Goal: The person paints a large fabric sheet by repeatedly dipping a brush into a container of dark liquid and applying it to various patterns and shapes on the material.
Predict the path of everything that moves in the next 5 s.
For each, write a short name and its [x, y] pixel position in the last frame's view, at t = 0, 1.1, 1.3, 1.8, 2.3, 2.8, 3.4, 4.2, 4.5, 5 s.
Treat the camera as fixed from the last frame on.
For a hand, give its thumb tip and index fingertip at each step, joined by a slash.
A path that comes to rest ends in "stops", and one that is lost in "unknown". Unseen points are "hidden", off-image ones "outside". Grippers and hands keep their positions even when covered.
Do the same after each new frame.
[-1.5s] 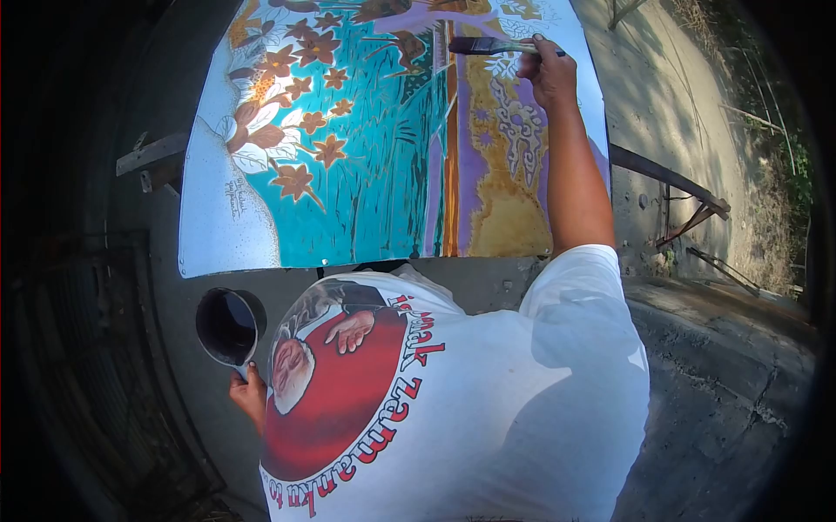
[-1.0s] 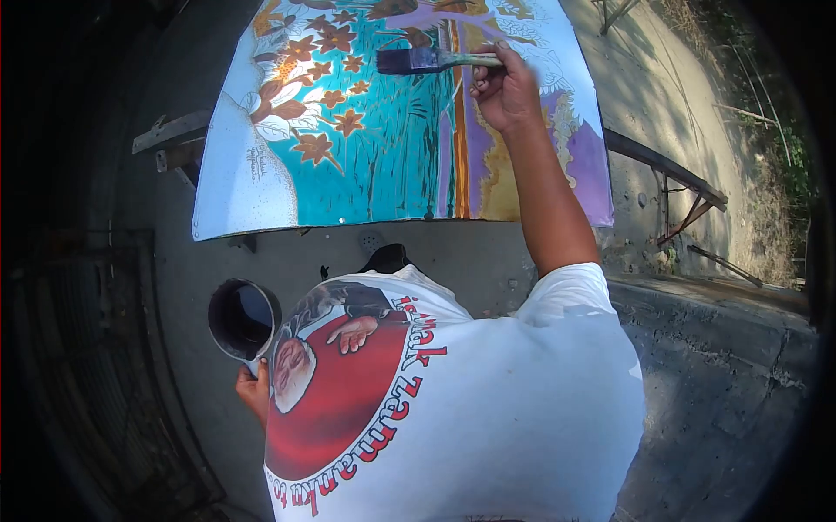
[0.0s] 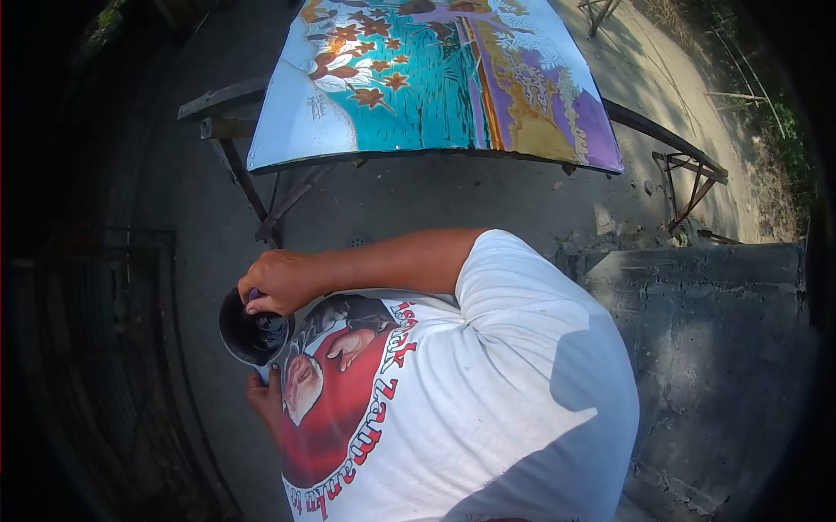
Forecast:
flat paintbrush with purple-stained bristles: [261, 313] [138, 254] [125, 243] [110, 200] [118, 141] [151, 88] [197, 35] [248, 15] [248, 26] [277, 107]
plastic dye cup with handle: [255, 328] [154, 279] [137, 259] [122, 211] [130, 157] [158, 94] [209, 37] [264, 14] [273, 15] [285, 23]
left hand: [272, 362]/[272, 369] [161, 307]/[163, 311] [136, 289]/[137, 293] [116, 238]/[115, 244] [121, 180]/[116, 187] [143, 110]/[138, 115] [191, 45]/[186, 46] [249, 11]/[248, 9] [261, 9]/[262, 6] [266, 21]/[262, 17]
right hand: [254, 311]/[251, 300] [137, 253]/[139, 247] [125, 243]/[127, 237] [112, 204]/[115, 198] [119, 142]/[122, 138] [148, 91]/[153, 88] [194, 40]/[199, 38] [249, 17]/[251, 18] [231, 39]/[240, 34] [253, 121]/[268, 119]

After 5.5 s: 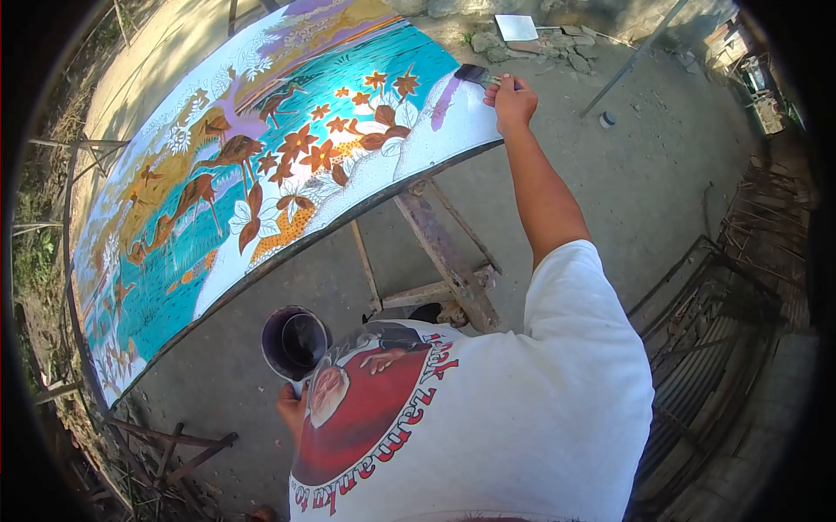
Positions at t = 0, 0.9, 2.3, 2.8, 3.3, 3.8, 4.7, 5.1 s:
flat paintbrush with purple-stained bristles: [487, 80] [464, 109] [374, 292] [489, 126] [470, 120] [428, 193] [509, 113] [490, 116]
plastic dye cup with handle: [297, 343] [304, 333] [341, 290] [337, 278] [325, 293] [349, 277] [356, 269] [342, 278]
left hand: [306, 378]/[299, 396] [313, 370]/[308, 383] [329, 333]/[317, 338] [328, 324]/[317, 336] [324, 336]/[317, 350] [336, 322]/[324, 332] [344, 316]/[330, 326] [336, 324]/[325, 337]
right hand: [506, 72]/[496, 74] [486, 90]/[477, 98] [381, 279]/[380, 281] [515, 117]/[503, 120] [492, 98]/[484, 107] [455, 165]/[447, 175] [532, 108]/[521, 109] [518, 96]/[509, 104]

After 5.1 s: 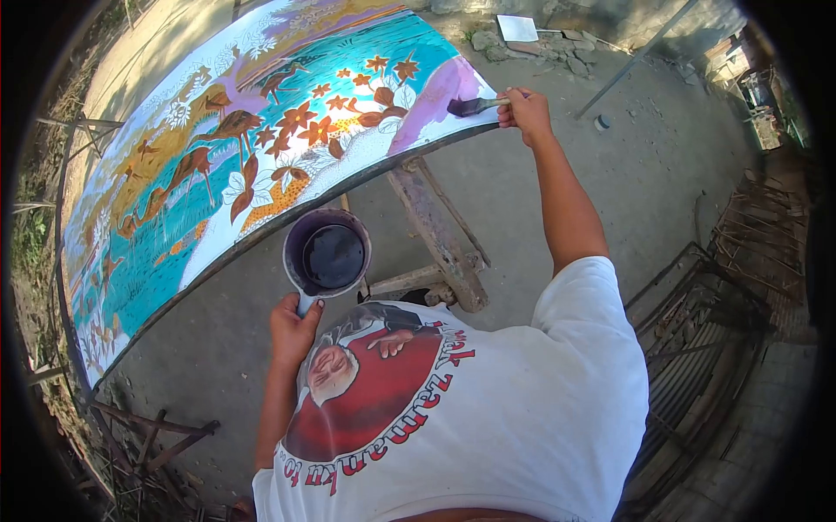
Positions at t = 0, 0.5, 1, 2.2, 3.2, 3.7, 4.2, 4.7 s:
flat paintbrush with purple-stained bristles: [483, 103] [440, 148] [414, 212] [515, 129] [512, 124] [521, 120] [439, 104] [424, 91]
plastic dye cup with handle: [327, 253] [338, 251] [364, 232] [338, 240] [338, 236] [328, 243] [306, 256] [302, 267]
left hand: [318, 300]/[307, 313] [323, 295]/[311, 303] [345, 279]/[329, 283] [324, 286]/[312, 296] [324, 281]/[309, 291] [316, 290]/[303, 302] [304, 302]/[295, 316] [302, 312]/[295, 326]
right hand: [512, 86]/[503, 92] [464, 123]/[453, 134] [433, 196]/[425, 204] [547, 122]/[534, 124] [540, 116]/[529, 119] [552, 117]/[540, 118] [461, 88]/[453, 97] [442, 71]/[437, 81]

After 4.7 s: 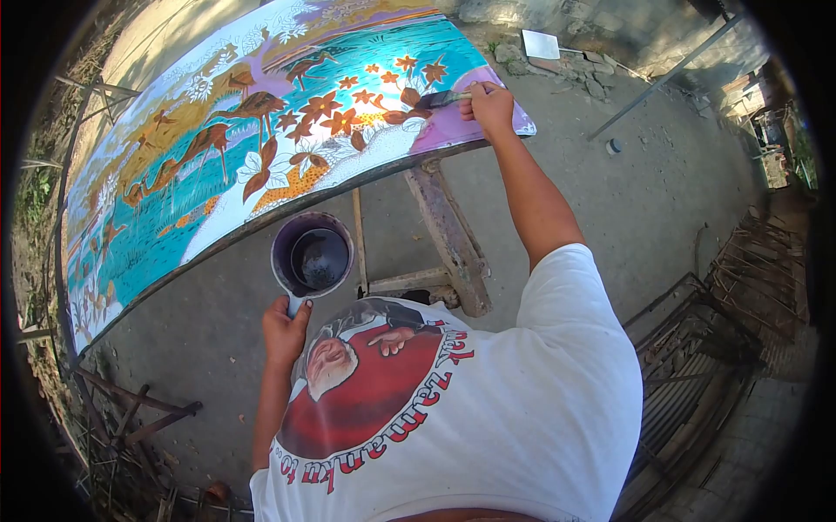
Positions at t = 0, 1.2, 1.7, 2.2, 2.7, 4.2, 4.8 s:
flat paintbrush with purple-stained bristles: [452, 97] [445, 76] [435, 76] [443, 81] [430, 77] [412, 79] [441, 91]
plastic dye cup with handle: [312, 254] [310, 259] [304, 264] [301, 265] [299, 265] [297, 269] [296, 275]
left hand: [307, 300]/[298, 314] [306, 303]/[297, 317] [302, 307]/[294, 322] [300, 307]/[291, 322] [299, 308]/[291, 322] [297, 312]/[291, 326] [297, 317]/[291, 331]
right hand: [471, 79]/[465, 88] [459, 61]/[456, 67] [452, 54]/[448, 64] [458, 59]/[454, 70] [452, 56]/[446, 67] [420, 66]/[420, 65] [447, 68]/[449, 76]

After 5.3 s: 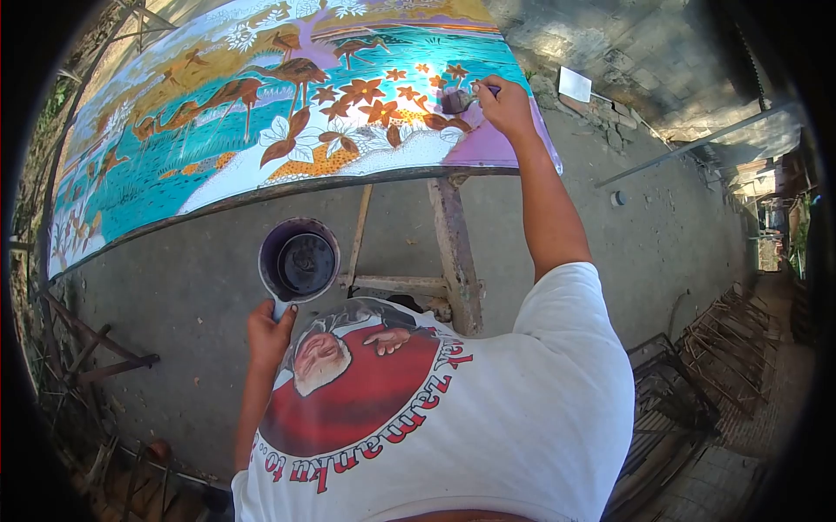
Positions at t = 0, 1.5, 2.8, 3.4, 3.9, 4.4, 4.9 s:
flat paintbrush with purple-stained bristles: [466, 98] [441, 89] [476, 154] [449, 137] [344, 252] [451, 165] [428, 156]
plastic dye cup with handle: [299, 260] [296, 268] [313, 237] [296, 252] [326, 238] [328, 232] [307, 242]
left hand: [291, 304]/[281, 318] [291, 312]/[281, 327] [294, 283]/[282, 290] [282, 298]/[272, 307] [305, 284]/[291, 286] [306, 277]/[293, 282] [291, 287]/[278, 297]
right hand: [476, 86]/[477, 85] [446, 83]/[445, 81] [516, 162]/[499, 158] [477, 123]/[466, 126] [350, 244]/[351, 240] [487, 157]/[473, 160] [458, 139]/[450, 149]

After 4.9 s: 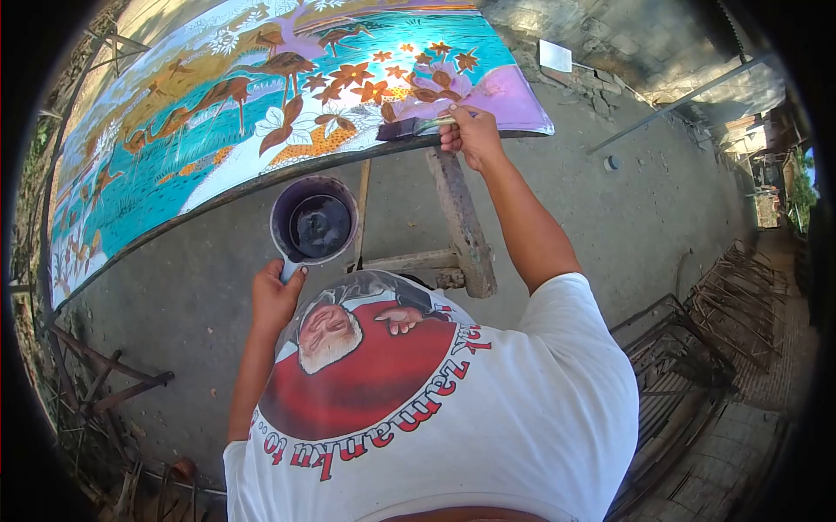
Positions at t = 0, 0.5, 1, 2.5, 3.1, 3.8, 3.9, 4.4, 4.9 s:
flat paintbrush with purple-stained bristles: [423, 124] [454, 108] [411, 128] [369, 108] [402, 92] [387, 84] [387, 83] [376, 90] [341, 97]
plastic dye cup with handle: [313, 221] [301, 228] [315, 225] [278, 250] [265, 262] [270, 261] [267, 262] stops
left hand: [301, 267]/[289, 279] [291, 275]/[279, 290] [302, 271]/[289, 283] [279, 293]/[274, 308] [269, 305]/[266, 320] [272, 304]/[268, 319] [271, 306]/[267, 321] [268, 309]/[266, 322] [268, 309]/[263, 326]
right hand: [451, 104]/[443, 115] [486, 89]/[480, 95] [435, 101]/[429, 113] [395, 87]/[389, 94] [421, 74]/[413, 81] [398, 71]/[393, 77] [405, 69]/[400, 74] [392, 71]/[388, 81] [355, 77]/[350, 85]

